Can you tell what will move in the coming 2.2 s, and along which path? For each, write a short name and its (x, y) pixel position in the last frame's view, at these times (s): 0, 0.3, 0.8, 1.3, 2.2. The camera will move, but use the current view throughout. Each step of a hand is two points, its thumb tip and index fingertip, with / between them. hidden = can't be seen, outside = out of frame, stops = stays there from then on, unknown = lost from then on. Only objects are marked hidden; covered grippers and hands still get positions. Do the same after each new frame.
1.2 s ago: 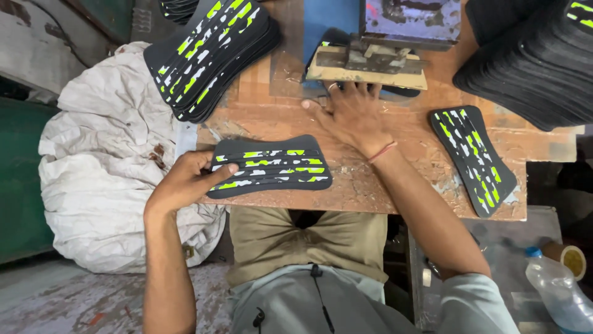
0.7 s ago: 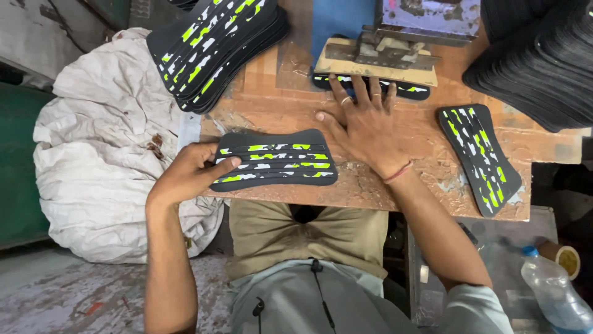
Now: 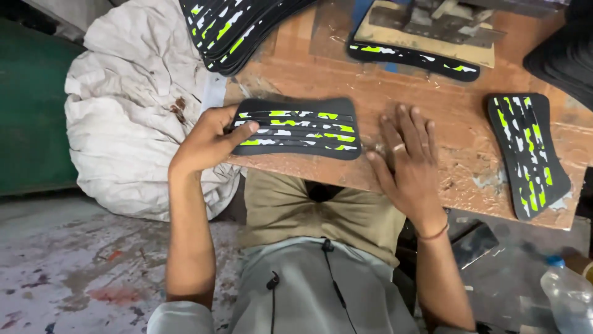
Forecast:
bunch of black pieces with green-white print: (296, 129) (290, 123) outside outside outside
left hand: (258, 127)/(263, 122) (252, 120)/(256, 113) (230, 18)/outside (347, 33)/(353, 21) (343, 48)/(356, 33)
right hand: (370, 154)/(382, 116) (375, 158)/(389, 125) (382, 153)/(399, 121) (366, 104)/(392, 54) (364, 101)/(392, 52)

